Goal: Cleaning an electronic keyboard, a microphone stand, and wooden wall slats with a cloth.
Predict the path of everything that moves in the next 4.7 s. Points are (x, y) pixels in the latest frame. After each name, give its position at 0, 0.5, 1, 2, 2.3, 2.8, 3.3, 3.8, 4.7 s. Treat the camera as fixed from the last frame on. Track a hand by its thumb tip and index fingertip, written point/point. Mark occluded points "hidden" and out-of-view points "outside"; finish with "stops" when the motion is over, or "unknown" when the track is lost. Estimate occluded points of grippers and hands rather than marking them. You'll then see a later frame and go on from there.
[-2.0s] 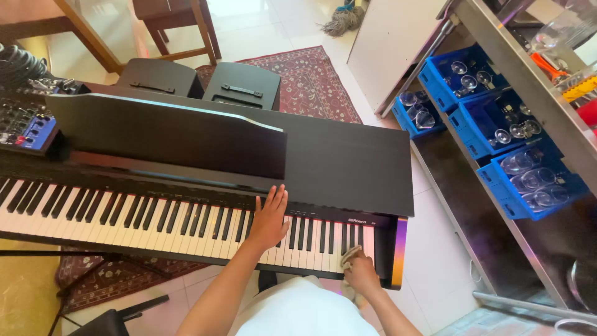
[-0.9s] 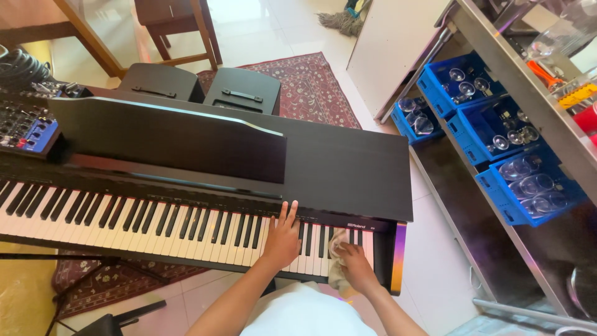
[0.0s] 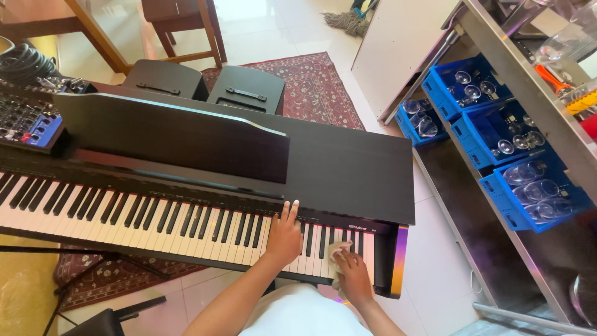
beige cleaning cloth: (337, 262) (340, 253) (342, 262) (333, 247) (331, 255) (334, 271) (328, 257) (329, 268) (322, 262)
left hand: (301, 235)/(294, 224) (302, 234)/(293, 225) (302, 234)/(293, 225) (301, 238)/(292, 231) (300, 238)/(291, 228) (296, 239)/(292, 231) (294, 240)/(290, 231) (302, 241)/(306, 221) (297, 266)/(301, 232)
right hand: (342, 272)/(336, 252) (341, 250)/(344, 234) (340, 273)/(340, 255) (334, 251)/(329, 233) (335, 265)/(330, 245) (337, 277)/(323, 266) (330, 251)/(327, 233) (333, 268)/(326, 256) (327, 267)/(318, 252)

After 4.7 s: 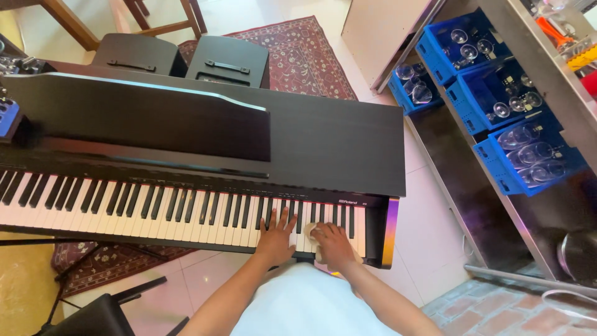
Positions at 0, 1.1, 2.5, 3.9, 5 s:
beige cleaning cloth: (317, 243) (336, 246) (342, 254) (331, 230) (310, 244)
right hand: (323, 248)/(313, 233) (342, 240)/(340, 227) (347, 245)/(347, 237) (336, 216)/(339, 202) (310, 231)/(311, 217)

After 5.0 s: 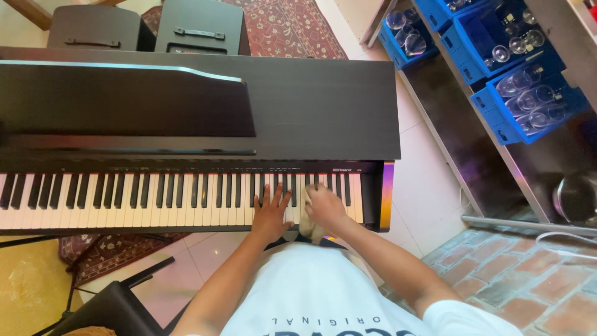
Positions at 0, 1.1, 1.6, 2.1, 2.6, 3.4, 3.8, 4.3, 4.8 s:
beige cleaning cloth: (310, 217) (298, 212) (276, 194) (270, 201) (259, 213) (251, 214) (257, 203) (262, 205) (257, 203)
left hand: (292, 225)/(289, 190) (297, 222)/(286, 190) (261, 228)/(269, 199) (242, 229)/(248, 196) (241, 228)/(245, 194) (241, 224)/(244, 195) stops
right hand: (308, 205)/(308, 190) (307, 221)/(297, 208) (275, 183)/(270, 166) (262, 203)/(261, 186) (260, 200)/(262, 191) (256, 228)/(251, 213) (256, 190)/(255, 172) (267, 221)/(259, 210) (255, 191)/(254, 169)

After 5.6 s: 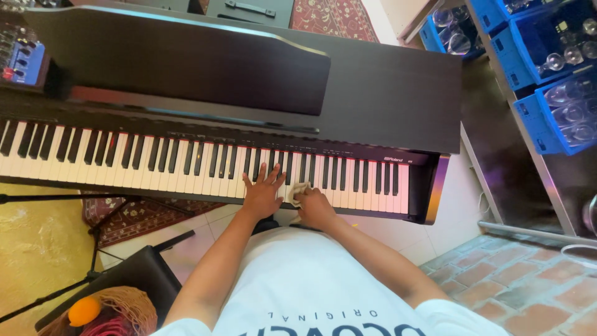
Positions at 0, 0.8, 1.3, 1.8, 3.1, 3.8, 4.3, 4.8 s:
beige cleaning cloth: (298, 195) (289, 186) (290, 188) (296, 191) (267, 181) (273, 195) (256, 179) (254, 180)
left hand: (279, 201)/(284, 175) (279, 202)/(283, 179) (273, 197)/(283, 181) (274, 202)/(281, 175) (244, 192)/(253, 164) (238, 188)/(238, 158) (238, 186)/(238, 157) (226, 186)/(230, 154)
right hand: (303, 210)/(297, 197) (290, 185)/(287, 170) (291, 190)/(289, 176) (298, 192)/(293, 177) (270, 173)/(267, 159) (276, 192)/(270, 183) (255, 167)/(254, 153) (256, 184)/(255, 173)

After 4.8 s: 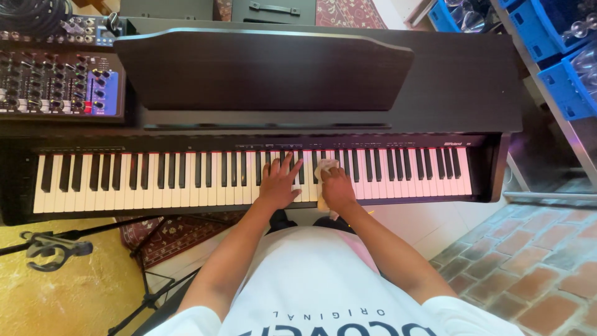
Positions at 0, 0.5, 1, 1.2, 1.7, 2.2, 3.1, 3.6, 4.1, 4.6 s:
beige cleaning cloth: (325, 183) (322, 182) (312, 179) (312, 183) (313, 195) (303, 182) (298, 187) (303, 192) (293, 181) (287, 187)
left hand: (300, 193)/(300, 160) (299, 193)/(295, 162) (298, 193)/(293, 161) (298, 192)/(294, 161) (295, 194)/(294, 162) (286, 186)/(280, 159) (283, 187)/(276, 161) (285, 188)/(277, 161) (281, 186)/(267, 156) (270, 191)/(265, 163)
right hand: (327, 186)/(323, 176) (327, 160)/(327, 150) (310, 175)/(310, 159) (312, 185)/(312, 173) (317, 179)/(317, 177) (302, 172)/(300, 151) (302, 185)/(298, 169) (306, 188)/(301, 174) (287, 176)/(281, 154) (292, 192)/(281, 182)

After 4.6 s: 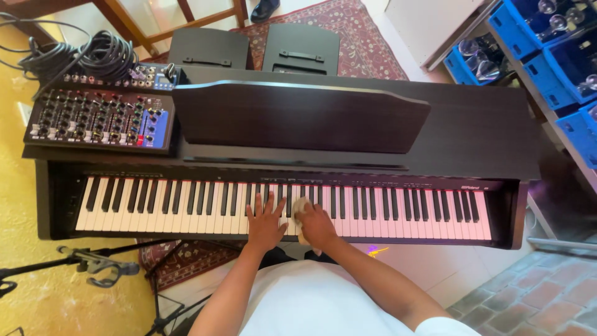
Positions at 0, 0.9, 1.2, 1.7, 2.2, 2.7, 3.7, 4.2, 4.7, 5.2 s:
beige cleaning cloth: (302, 222) (301, 223) (302, 233) (291, 221) (289, 228) (297, 229) (290, 221) (283, 224) (277, 222) (269, 225)
left hand: (286, 225)/(284, 198) (284, 224)/(276, 196) (285, 223)/(277, 196) (277, 225)/(276, 198) (274, 217)/(276, 198) (280, 230)/(277, 199) (266, 202)/(265, 185) (261, 216)/(264, 192) (265, 203)/(266, 195) (257, 209)/(250, 201)
right hand: (306, 228)/(296, 217) (305, 225)/(302, 216) (304, 235)/(301, 227) (289, 206)/(286, 189) (294, 226)/(286, 212) (298, 217)/(295, 201) (285, 204)/(284, 188) (287, 227)/(288, 222) (275, 193)/(286, 179) (268, 224)/(268, 199)

